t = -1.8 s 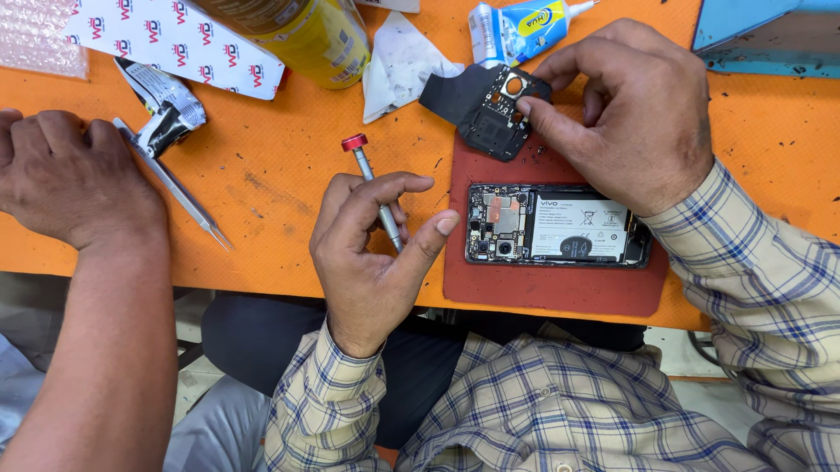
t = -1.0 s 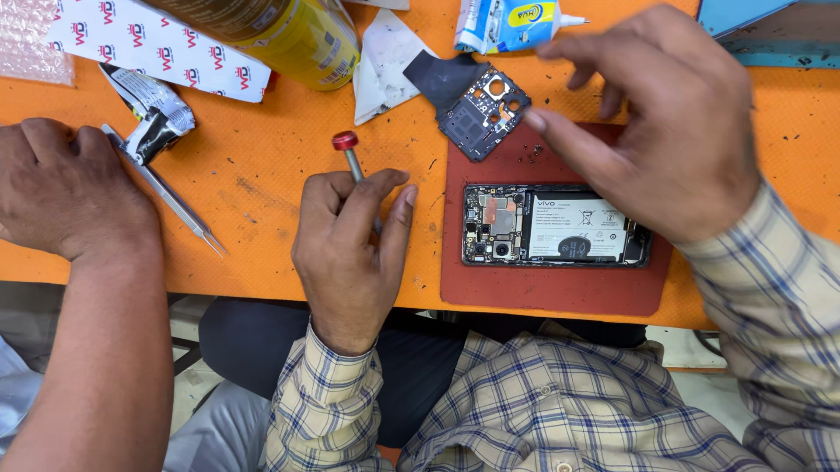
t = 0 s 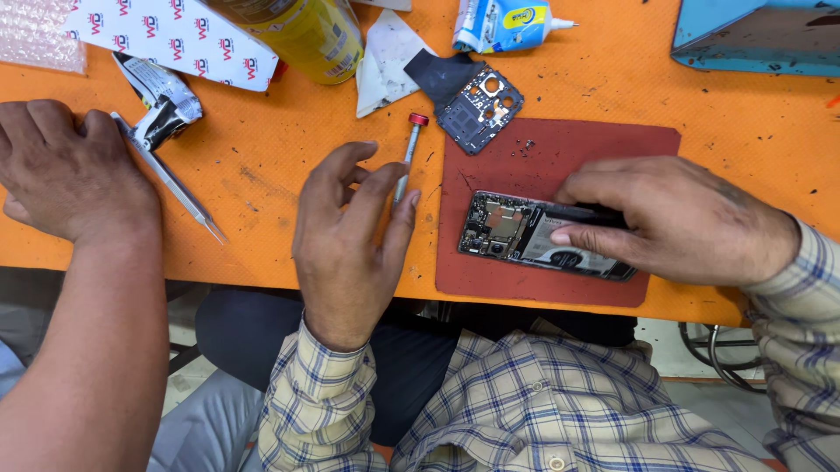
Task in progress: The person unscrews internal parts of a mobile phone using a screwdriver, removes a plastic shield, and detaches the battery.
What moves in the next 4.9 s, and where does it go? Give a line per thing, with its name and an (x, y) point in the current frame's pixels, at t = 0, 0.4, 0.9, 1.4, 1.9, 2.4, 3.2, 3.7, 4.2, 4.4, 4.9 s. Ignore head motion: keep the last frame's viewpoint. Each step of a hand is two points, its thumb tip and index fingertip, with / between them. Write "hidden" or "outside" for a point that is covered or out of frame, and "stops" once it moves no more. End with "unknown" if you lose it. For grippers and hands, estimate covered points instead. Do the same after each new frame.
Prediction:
opened smartphone body: (549, 236) (545, 203) (521, 224) (528, 226) (528, 226) (531, 228) (530, 225) (528, 225) (529, 224) (521, 221) (567, 214)
white and black phone battery: (570, 243) (555, 239) (521, 257) (525, 257) (523, 257) (526, 258) (524, 260) (520, 262) (524, 255) (528, 250) (594, 211)
left hand: (411, 198)/(397, 168) (445, 231)/(414, 163) (523, 262)/(528, 228) (529, 271)/(528, 239) (528, 271)/(524, 239) (530, 272)/(523, 241) (523, 273)/(520, 232) (522, 272)/(517, 238) (531, 269)/(525, 237) (523, 266)/(528, 230) (507, 373)/(516, 223)
right hand: (555, 243)/(562, 203) (580, 226)/(563, 215) (581, 217)/(593, 197) (567, 221)/(574, 199) (566, 216)/(574, 194) (567, 223)/(578, 201) (518, 230)/(523, 209) (515, 234)/(523, 210) (552, 252)/(569, 240) (587, 228)/(616, 194) (631, 198)/(643, 132)

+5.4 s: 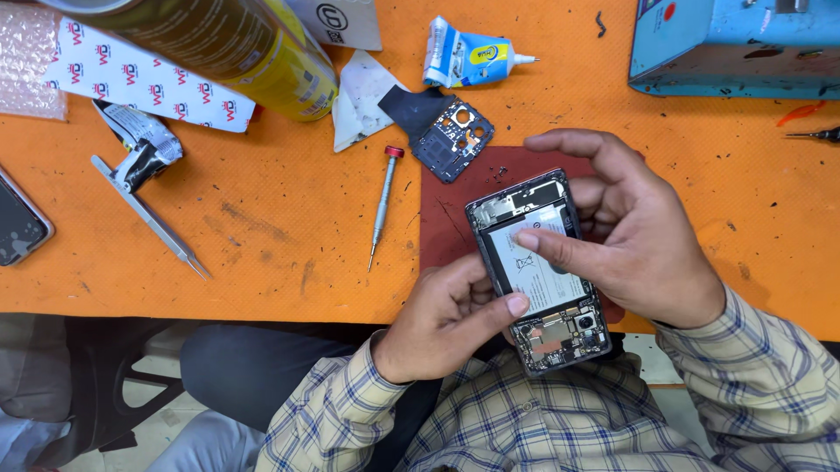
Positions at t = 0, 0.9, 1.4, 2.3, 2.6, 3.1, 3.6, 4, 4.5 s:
opened smartphone body: (538, 273) (522, 259) (518, 255) (516, 253) stops
white and black phone battery: (535, 261) (518, 248) (513, 244) stops
left hand: (515, 302)/(531, 272) (516, 293)/(521, 256) (511, 288)/(515, 251) (512, 289)/(515, 251) (513, 288)/(515, 248) (513, 286)/(513, 249) (512, 286)/(511, 247) (515, 291)/(514, 248) (516, 290)/(511, 255)
right hand: (523, 244)/(526, 150) (576, 276)/(545, 238) (563, 283)/(541, 236) (544, 270)/(554, 230) (551, 260)/(547, 230) (542, 243)/(536, 222) (542, 266)/(532, 231) (546, 270)/(535, 238) (549, 235)/(561, 208)

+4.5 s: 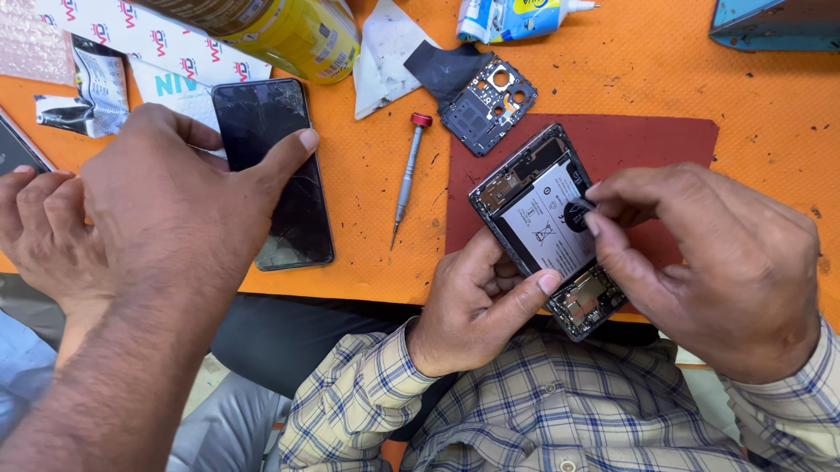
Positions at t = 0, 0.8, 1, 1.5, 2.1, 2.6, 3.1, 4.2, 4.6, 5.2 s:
opened smartphone body: (553, 232) (553, 232) (546, 234) (554, 235) (548, 231) (541, 226) (538, 228) (534, 234) (534, 236) (539, 239)
white and black phone battery: (549, 220) (550, 223) (541, 225) (549, 224) (542, 223) (536, 216) (532, 217) (528, 219) (528, 221) (532, 226)
left hand: (548, 279)/(544, 239) (548, 271)/(548, 230) (553, 261)/(545, 229) (554, 256)/(547, 224) (548, 254)/(548, 218) (543, 254)/(535, 227) (541, 253)/(533, 221) stops
right hand: (594, 222)/(612, 191) (613, 224)/(635, 212) (597, 221)/(616, 211) (615, 204)/(645, 213) (651, 203)/(659, 184) (595, 250)/(590, 208) (591, 247)/(577, 209) (573, 249)/(560, 219) (570, 247)/(561, 219) (585, 248)/(562, 224)

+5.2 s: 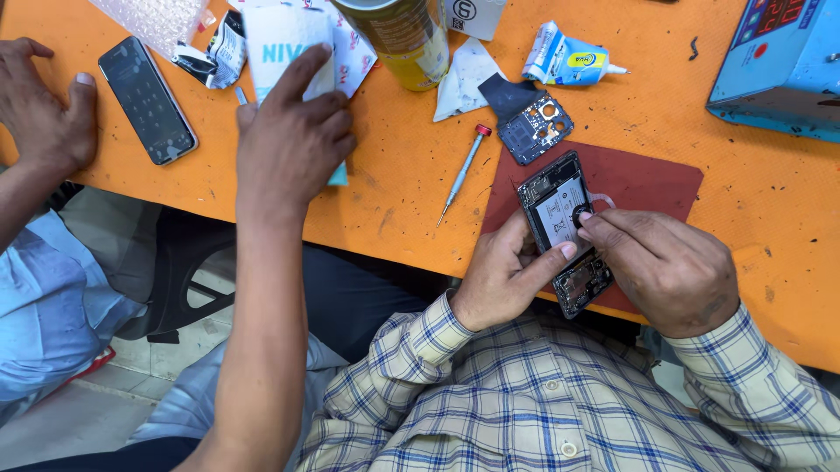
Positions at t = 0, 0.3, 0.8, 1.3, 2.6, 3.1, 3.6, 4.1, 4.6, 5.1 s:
opened smartphone body: (567, 233) (568, 235) (567, 233) (567, 234) (572, 237) (571, 231) (570, 233) (565, 235) (575, 243) (613, 248)
white and black phone battery: (563, 222) (564, 223) (563, 222) (563, 222) (569, 227) (569, 221) (569, 223) (564, 228) (573, 235) (603, 250)
left hand: (566, 249)/(565, 216) (566, 248)/(561, 216) (568, 247)/(559, 204) (567, 248)/(559, 211) (564, 247)/(562, 203) (567, 245)/(559, 205) (562, 240)/(562, 200) (589, 266)/(554, 201) (611, 280)/(556, 168) (623, 284)/(583, 159)
right hand: (606, 244)/(590, 221) (609, 244)/(591, 219) (605, 242)/(594, 220) (589, 235)/(599, 215) (623, 225)/(617, 221) (605, 221)/(618, 209) (633, 221)/(623, 216) (621, 241)/(636, 209) (623, 263)/(614, 236) (597, 252)/(590, 200)

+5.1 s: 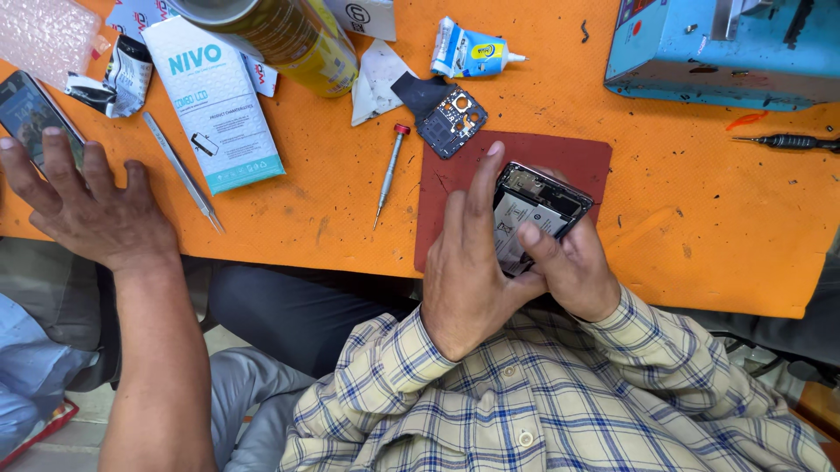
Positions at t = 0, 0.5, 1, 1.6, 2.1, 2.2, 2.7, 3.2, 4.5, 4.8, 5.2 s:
opened smartphone body: (535, 229) (550, 251) (557, 234) (540, 244) (542, 251) (544, 248) (541, 250) (546, 250) (553, 248) (557, 246) (562, 228)
white and black phone battery: (526, 232) (546, 247) (555, 221) (532, 230) (535, 232) (536, 230) (534, 232) (536, 242) (519, 244) (510, 240) (505, 228)
left hand: (550, 263)/(489, 147) (575, 303)/(498, 159) (554, 266)/(525, 232) (557, 298)/(527, 266) (552, 258)/(560, 263) (552, 256)/(551, 263) (551, 257)/(539, 265) (544, 256)/(532, 266) (520, 240)/(500, 263) (505, 243)/(473, 261) (485, 233)/(459, 252)
right hand: (522, 235)/(515, 186) (557, 261)/(499, 214) (560, 212)/(527, 195) (515, 248)/(504, 198) (532, 228)/(508, 190) (535, 227)/(511, 191) (539, 228)/(509, 193) (539, 229)/(515, 193) (544, 225)/(517, 188) (558, 216)/(517, 168) (576, 221)/(534, 178)

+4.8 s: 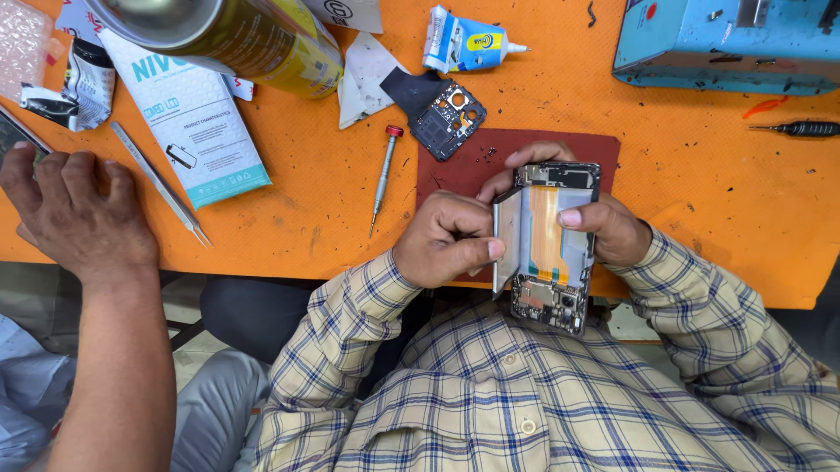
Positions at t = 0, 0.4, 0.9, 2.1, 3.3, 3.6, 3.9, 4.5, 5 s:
opened smartphone body: (555, 246) (560, 225) (575, 235) (551, 248) (550, 257) (552, 265) (586, 254) (574, 232) (553, 231)
white and black phone battery: (507, 241) (500, 229) (504, 226) (505, 230) (493, 242) (492, 242) (452, 249) (363, 163) (366, 129)
left hand: (501, 245)/(468, 264) (479, 236)/(453, 256) (468, 226)/(455, 200) (516, 260)/(493, 194) (518, 270)/(499, 180) (512, 282)/(498, 188) (457, 273)/(453, 178) (355, 138)/(327, 112) (372, 100)/(336, 68)
right hand: (556, 216)/(511, 165) (574, 218)/(529, 172) (567, 213)/(543, 188) (549, 233)/(533, 212) (541, 257)/(526, 244) (537, 264)/(522, 247) (576, 239)/(557, 223) (574, 206)/(557, 193) (544, 217)/(541, 177)

